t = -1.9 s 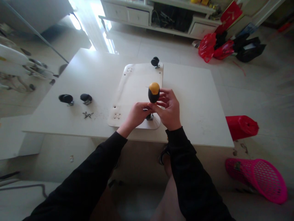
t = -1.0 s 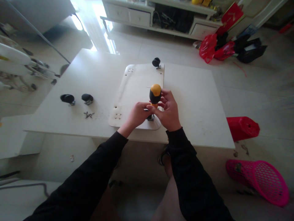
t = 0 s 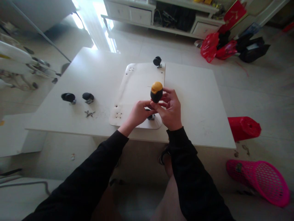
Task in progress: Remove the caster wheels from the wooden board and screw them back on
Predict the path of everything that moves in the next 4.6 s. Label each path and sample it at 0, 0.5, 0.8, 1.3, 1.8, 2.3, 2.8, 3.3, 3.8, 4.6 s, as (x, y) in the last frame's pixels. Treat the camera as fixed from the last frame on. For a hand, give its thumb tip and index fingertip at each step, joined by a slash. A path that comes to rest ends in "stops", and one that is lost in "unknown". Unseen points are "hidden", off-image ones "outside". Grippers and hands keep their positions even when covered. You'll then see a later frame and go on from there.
yellow and black screwdriver: (156, 95) (171, 90) (191, 89) (194, 89) (192, 90) (192, 89) (192, 89) (192, 90) (196, 90) (192, 90)
left hand: (158, 109)/(158, 109) (157, 114)/(157, 108) (153, 116)/(154, 115) (154, 113)/(154, 116) (153, 115)/(154, 116) (153, 114)/(153, 115) (153, 114)/(153, 116) (154, 109)/(153, 110) unknown
right hand: (150, 103)/(158, 89) (162, 97)/(175, 85) (182, 92)/(199, 81) (184, 93)/(201, 83) (183, 92)/(197, 84) (183, 92)/(196, 87) (182, 92)/(196, 87) (183, 92)/(197, 87) (188, 90)/(202, 88) (185, 92)/(198, 89)

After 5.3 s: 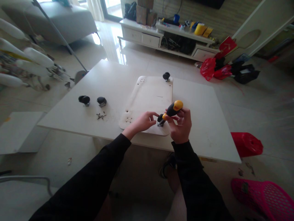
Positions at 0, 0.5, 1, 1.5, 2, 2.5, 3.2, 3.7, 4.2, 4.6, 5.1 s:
yellow and black screwdriver: (170, 111) (166, 111) (164, 108) (166, 110) (164, 109) (168, 110) stops
left hand: (154, 121)/(160, 118) (155, 121)/(161, 118) (160, 120)/(163, 119) (163, 120)/(161, 122) stops
right hand: (164, 117)/(175, 107) (161, 117)/(168, 105) (163, 114)/(168, 101) (157, 116)/(169, 102) stops

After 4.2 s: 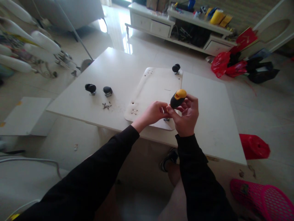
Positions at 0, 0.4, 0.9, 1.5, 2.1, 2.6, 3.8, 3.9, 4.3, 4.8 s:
yellow and black screwdriver: (175, 102) (176, 102) (177, 102) (178, 102) (177, 101) (182, 105) (181, 106) (180, 106) (177, 101) (179, 101)
left hand: (171, 116)/(167, 116) (171, 116)/(168, 116) (171, 115)/(169, 116) (171, 116)/(169, 117) (159, 122)/(161, 120) (161, 123)/(164, 122) stops
right hand: (165, 108)/(181, 96) (165, 108)/(181, 96) (165, 108)/(181, 96) (166, 108)/(182, 96) (169, 107)/(183, 96) (174, 109)/(182, 97) (174, 107)/(188, 95) (169, 106)/(189, 96) (180, 105)/(187, 88) (173, 103)/(182, 93)

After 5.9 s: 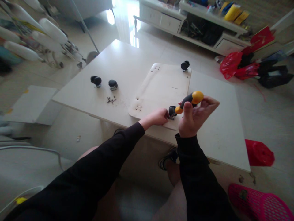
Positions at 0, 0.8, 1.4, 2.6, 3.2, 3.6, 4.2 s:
yellow and black screwdriver: (187, 103) (189, 104) (216, 101) (220, 103) (215, 104) (218, 105) (229, 100)
left hand: (165, 121)/(168, 122) (165, 122)/(168, 122) (167, 120)/(168, 120) (125, 98)/(125, 99) (116, 93)/(117, 94) (159, 113)/(163, 103) (165, 119)/(168, 110)
right hand: (187, 104)/(199, 99) (183, 101)/(202, 96) (229, 99)/(234, 94) (232, 100)/(234, 98) (224, 99)/(230, 98) (228, 100)/(233, 101) (238, 98)/(249, 98)

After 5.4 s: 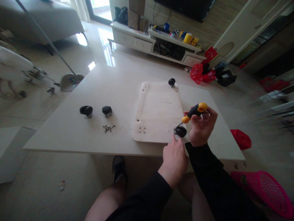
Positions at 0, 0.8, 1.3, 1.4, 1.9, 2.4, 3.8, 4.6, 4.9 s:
left hand: (183, 154)/(181, 142) (193, 158)/(193, 144) (196, 160)/(196, 145) (197, 161)/(196, 146) (196, 163)/(194, 148) (193, 160)/(195, 144) (190, 159)/(192, 149) (194, 159)/(194, 151) (190, 156)/(191, 146)
right hand: (192, 114)/(203, 108) (193, 113)/(204, 106) (193, 113)/(202, 107) (191, 114)/(201, 106) (188, 116)/(199, 108) (195, 114)/(202, 106) (186, 113)/(197, 111) (199, 112)/(207, 107) (198, 111)/(205, 103)

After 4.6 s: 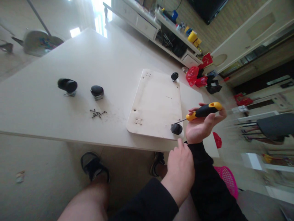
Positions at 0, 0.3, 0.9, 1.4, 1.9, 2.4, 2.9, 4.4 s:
left hand: (188, 157)/(188, 149) (186, 153)/(186, 144) (177, 144)/(176, 138) (179, 143)/(179, 137) (180, 144)/(181, 136) stops
right hand: (209, 112)/(216, 107) (207, 110)/(214, 104) (197, 109)/(217, 111) (195, 108)/(212, 109) (193, 107)/(215, 110) (199, 108)/(213, 107) (198, 109)/(214, 106) (200, 109)/(210, 101)

